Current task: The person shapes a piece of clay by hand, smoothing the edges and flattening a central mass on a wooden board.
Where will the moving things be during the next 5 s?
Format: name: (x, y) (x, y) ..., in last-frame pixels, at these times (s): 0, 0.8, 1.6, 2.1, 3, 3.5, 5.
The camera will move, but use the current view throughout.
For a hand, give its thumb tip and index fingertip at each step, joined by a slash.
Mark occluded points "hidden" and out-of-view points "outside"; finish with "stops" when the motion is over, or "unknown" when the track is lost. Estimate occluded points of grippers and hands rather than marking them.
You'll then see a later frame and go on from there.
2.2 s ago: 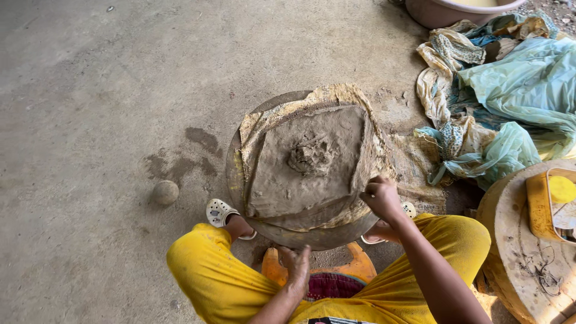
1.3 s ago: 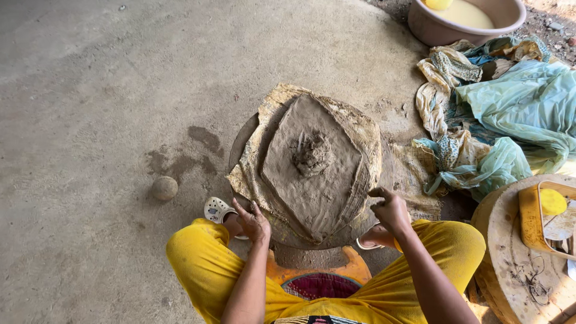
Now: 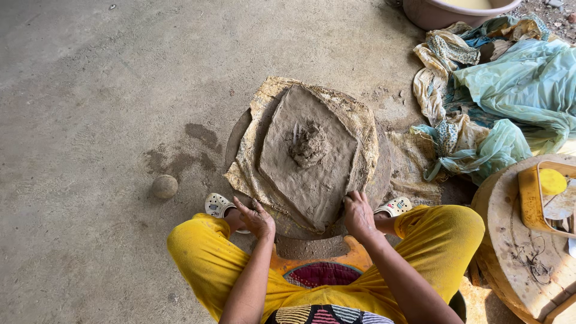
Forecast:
right hand: (353, 208)/(347, 200) (344, 228)/(346, 219) (328, 230)/(323, 219) (323, 224)/(320, 209) (315, 199)/(318, 173) (298, 209)/(303, 177) (296, 192)/(297, 165)

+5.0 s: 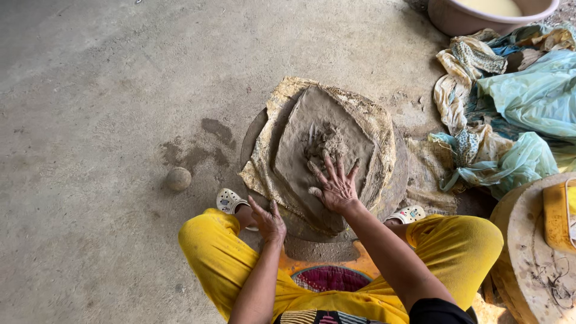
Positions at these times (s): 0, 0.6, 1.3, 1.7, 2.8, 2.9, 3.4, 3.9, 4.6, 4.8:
left hand: (274, 201)/(246, 199) (276, 202)/(248, 198) (275, 208)/(249, 204) (280, 209)/(252, 207) (281, 216)/(251, 215) (281, 216)/(251, 215) (284, 213)/(255, 211) (284, 212)/(254, 211) stops
right hand: (310, 191)/(313, 164) (337, 199)/(350, 174) (376, 195)/(378, 180) (372, 211)/(369, 195) (370, 227)/(374, 218) (364, 227)/(374, 215) (366, 196)/(380, 181) (368, 177)/(368, 177) (357, 179)/(351, 179) (357, 212)/(351, 209)

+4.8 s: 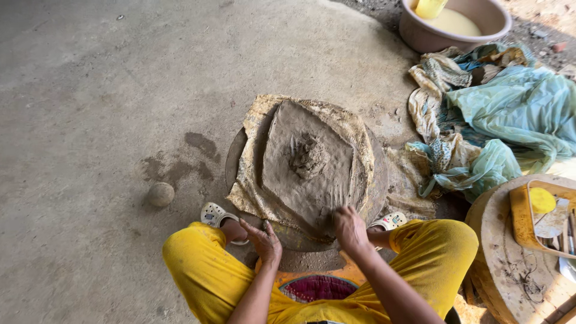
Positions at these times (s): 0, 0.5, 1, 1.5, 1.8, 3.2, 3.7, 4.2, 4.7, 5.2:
clay-stained woven sack mat: (304, 167) (304, 167) (304, 167) (302, 166) (308, 165) (310, 177) (304, 175) stops
left hand: (268, 220)/(237, 220) (267, 220)/(238, 218) (268, 221)/(239, 218) (268, 223)/(239, 223) (255, 209)/(227, 210) (249, 202)/(230, 198) (255, 212)/(233, 214) (258, 217)/(236, 222) (263, 228)/(254, 235) (318, 256)/(278, 248)
right hand: (341, 219)/(336, 216) (335, 195)/(325, 194) (327, 212)/(322, 213) (345, 231)/(335, 233) (381, 205)/(369, 194) (389, 211)/(393, 200) (377, 195)/(379, 190) (329, 219)/(340, 221) (345, 230)/(349, 226) (343, 191)/(340, 186)

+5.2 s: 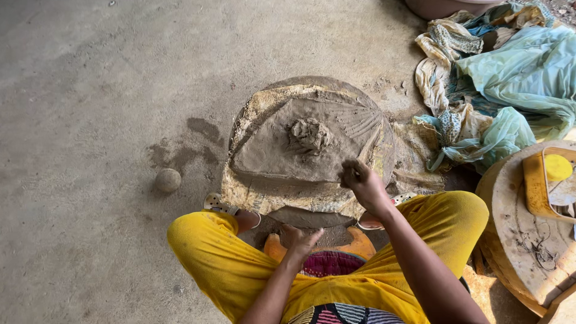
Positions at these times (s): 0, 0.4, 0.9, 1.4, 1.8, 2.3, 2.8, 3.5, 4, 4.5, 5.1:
left hand: (324, 232)/(284, 226) (335, 262)/(320, 251) (267, 193)/(268, 189) (252, 183)/(229, 168) (252, 174)/(226, 171) (237, 167)/(228, 170) (237, 160)/(228, 164) (235, 161)/(220, 165) (233, 156)/(218, 158) (233, 158)/(221, 160) (243, 176)/(225, 163)
right hand: (345, 167)/(342, 163) (297, 130)/(309, 100) (373, 108)/(369, 113) (375, 135)/(382, 135) (356, 126)/(356, 118) (337, 95)/(338, 88) (350, 118)/(349, 114) (348, 103)/(344, 96) (361, 121)/(350, 119) (364, 160)/(358, 153) (368, 163)/(366, 155)

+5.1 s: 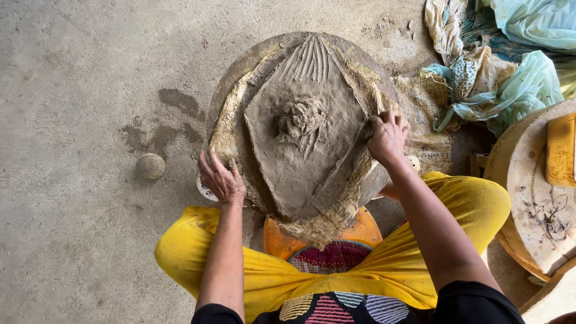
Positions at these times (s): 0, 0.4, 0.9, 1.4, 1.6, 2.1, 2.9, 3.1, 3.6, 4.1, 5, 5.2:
clay-stained woven sack mat: (303, 137) (303, 140) (307, 135) (307, 135) (307, 135) (307, 135) (307, 135) (307, 135) (309, 139) stops
left hand: (234, 160)/(210, 148) (238, 170)/(214, 162) (239, 163)/(214, 158) (241, 163)/(215, 158) (239, 160)/(212, 156) (239, 159)/(218, 151) (231, 153)/(212, 142) (231, 151)/(212, 141) (237, 159)/(216, 150) (240, 169)/(219, 163) (262, 190)/(236, 189) (277, 195)/(244, 197)
right hand: (377, 134)/(374, 123) (365, 154)/(360, 141) (358, 176)/(363, 173) (302, 105)/(309, 84) (289, 130)/(291, 99) outside (337, 61)/(342, 35) (336, 91)/(338, 70) (331, 113)/(343, 86) (328, 124)/(339, 96) (322, 167)/(333, 131) (325, 170)/(331, 140)

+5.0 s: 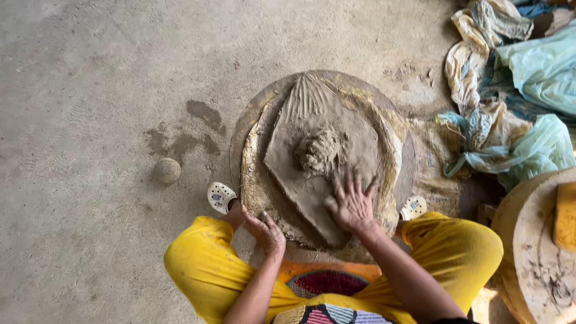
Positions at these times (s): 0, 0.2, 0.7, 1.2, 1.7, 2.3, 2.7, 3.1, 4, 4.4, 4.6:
round wooden turntable board: (322, 162) (319, 164) (323, 163) (321, 164) (324, 180) (325, 169) (321, 165) (328, 169) (317, 158) (325, 165) (326, 165)
clay-stained woven sack mat: (322, 166) (320, 168) (326, 165) (328, 161) (330, 173) (329, 157) (325, 152) (327, 155) (314, 148) (320, 156) (321, 156)
left hand: (265, 212)/(240, 207) (279, 219)/(246, 217) (310, 242)/(276, 237) (333, 254)/(329, 251) (334, 263)/(338, 261) (336, 265)/(340, 262) (335, 265)/(340, 262) (332, 261)/(339, 257) (246, 188)/(230, 189) (244, 195)/(239, 191) (240, 195)/(238, 191)
right hand: (326, 197)/(339, 165) (328, 200)/(336, 172) (353, 196)/(370, 169) (365, 171)/(386, 144) (354, 168)/(375, 142) (351, 168)/(373, 143) (350, 166)/(371, 141) (342, 178)/(365, 153) (324, 199)/(331, 168) (391, 182)/(396, 166) (347, 201)/(347, 207)

